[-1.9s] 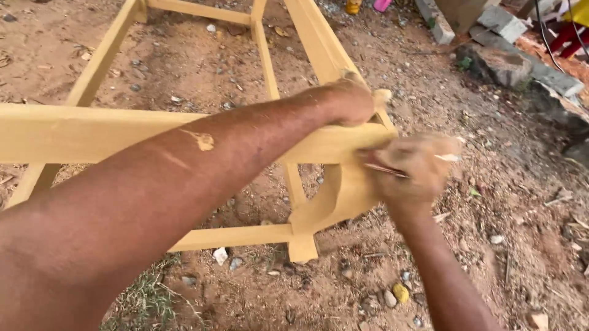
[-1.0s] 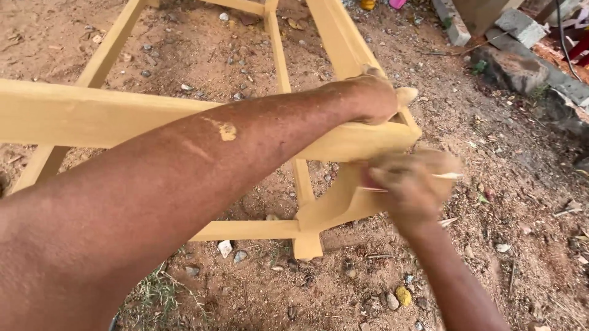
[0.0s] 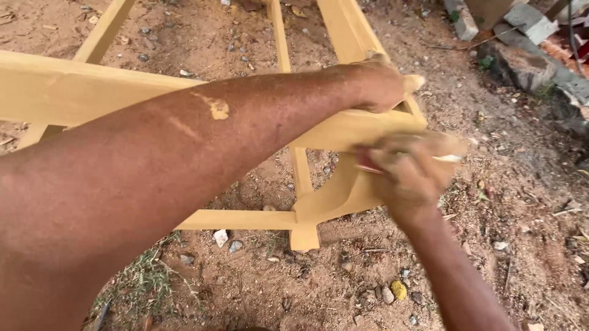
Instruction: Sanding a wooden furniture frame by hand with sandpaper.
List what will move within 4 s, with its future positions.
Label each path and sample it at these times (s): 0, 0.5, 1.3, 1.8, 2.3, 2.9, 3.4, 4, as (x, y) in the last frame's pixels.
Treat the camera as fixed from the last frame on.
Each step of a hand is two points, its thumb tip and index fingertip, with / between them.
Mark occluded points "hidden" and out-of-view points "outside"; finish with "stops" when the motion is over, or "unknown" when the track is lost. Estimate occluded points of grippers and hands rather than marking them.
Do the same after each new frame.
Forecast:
small folded piece of dark red sandpaper: (370, 161) (405, 163) (389, 171) hidden hidden outside outside outside
left hand: (406, 94)/(416, 82) (395, 94)/(417, 78) (409, 94)/(369, 84) (387, 186)/(420, 175) (215, 226)/(199, 188) (310, 142)/(314, 123) (364, 146)/(348, 124) (369, 150)/(338, 131)
right hand: (366, 153)/(378, 157) (380, 154)/(405, 161) (396, 172)/(398, 177) unknown

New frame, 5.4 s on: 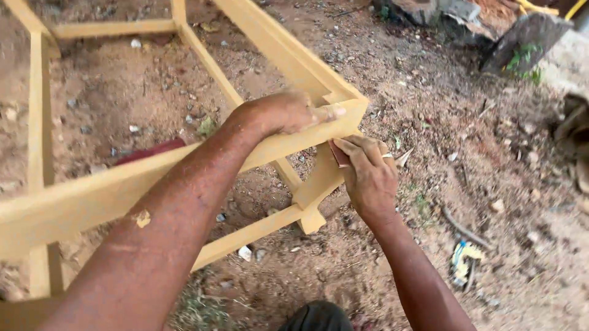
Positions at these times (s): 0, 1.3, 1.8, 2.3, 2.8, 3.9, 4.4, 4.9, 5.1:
small folded piece of dark red sandpaper: (340, 153) (336, 144) (334, 143) (343, 140) (342, 136) (364, 132) (348, 137) (348, 135) (352, 133)
left hand: (340, 115)/(302, 132) (334, 110)/(311, 122) (337, 112)/(310, 126) (335, 113)/(312, 123) (320, 121)/(307, 124) (328, 115)/(314, 120) (334, 116)/(312, 120) (332, 114)/(306, 114) (327, 115)/(305, 120)
right hand: (341, 156)/(339, 141) (343, 138)/(338, 135) (338, 138)/(337, 134) (339, 135)/(341, 132) (340, 136)/(339, 132) (348, 126)/(364, 122) (340, 133)/(355, 130) (338, 128)/(348, 129) (340, 121)/(351, 121)

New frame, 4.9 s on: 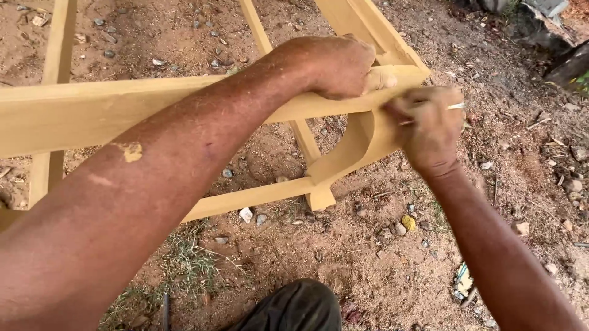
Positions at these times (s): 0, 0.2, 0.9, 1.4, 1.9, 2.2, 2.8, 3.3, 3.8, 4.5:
small folded piece of dark red sandpaper: (397, 112) (402, 111) (410, 112) (371, 116) (410, 111) (398, 112) (378, 112) (402, 110) (472, 166) (257, 242)
left hand: (388, 82)/(355, 77) (381, 81)/(351, 84) (378, 87)/(351, 80) (369, 90)/(349, 80) (380, 85)/(349, 77) (372, 86)/(347, 80) (370, 86)/(352, 73) (384, 81)/(360, 67) (375, 79)/(358, 61) (365, 166)/(395, 115)
right hand: (387, 103)/(399, 105) (392, 94)/(405, 97) (392, 106)/(406, 108) (380, 107)/(393, 111) (396, 107)/(412, 108) (386, 101)/(397, 105) (376, 106)/(390, 109) (385, 101)/(397, 107) (471, 155)/(465, 165) (258, 231)/(257, 226)

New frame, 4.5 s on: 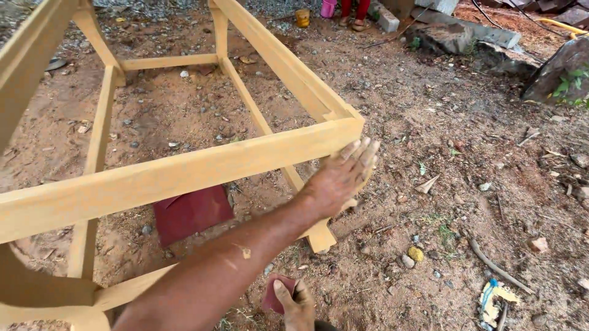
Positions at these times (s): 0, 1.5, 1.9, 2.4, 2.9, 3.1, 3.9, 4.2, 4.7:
small folded piece of dark red sandpaper: (279, 293) hidden outside outside outside outside outside outside outside
left hand: (359, 204)/(374, 158) outside outside outside outside outside outside outside outside

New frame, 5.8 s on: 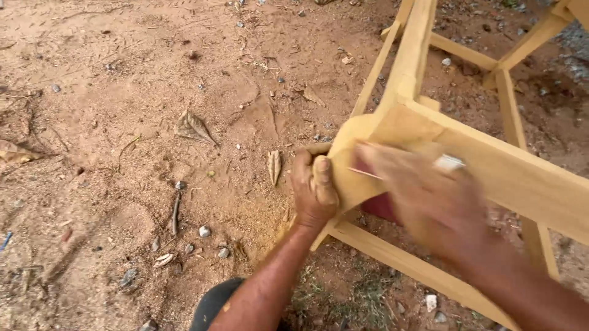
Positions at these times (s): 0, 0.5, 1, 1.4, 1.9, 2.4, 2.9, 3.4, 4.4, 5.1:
small folded piece of dark red sandpaper: (366, 161) (351, 171) (390, 195) (391, 196) (345, 170) (362, 176) (391, 196) (350, 166) (387, 199) (351, 171)
left hand: (326, 159)/(330, 151) (321, 159)/(329, 151) (315, 158)/(330, 152) (314, 159)/(330, 155) (314, 161)/(328, 158) (313, 159)/(330, 156) (312, 161)/(327, 157) (312, 160)/(322, 165) (307, 159)/(322, 154) (306, 160)/(321, 152)
right hand: (403, 178)/(377, 149) (386, 194)/(360, 158) (401, 210)/(382, 181) (402, 204)/(381, 178) (387, 191)/(362, 163) (393, 195)/(370, 166) (411, 206)/(385, 175) (395, 192)/(366, 159) (406, 205)/(383, 175) (352, 195)/(355, 163)

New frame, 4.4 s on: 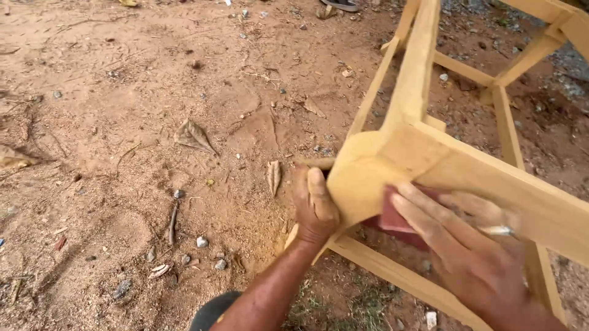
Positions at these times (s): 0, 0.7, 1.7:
small folded piece of dark red sandpaper: (397, 211) (361, 184) (401, 206)
left hand: (318, 172)/(331, 168) (317, 173)/(330, 166) (398, 224)/(406, 199)
right hand: (415, 217)/(393, 188) (363, 207)/(365, 177) outside/(584, 182)

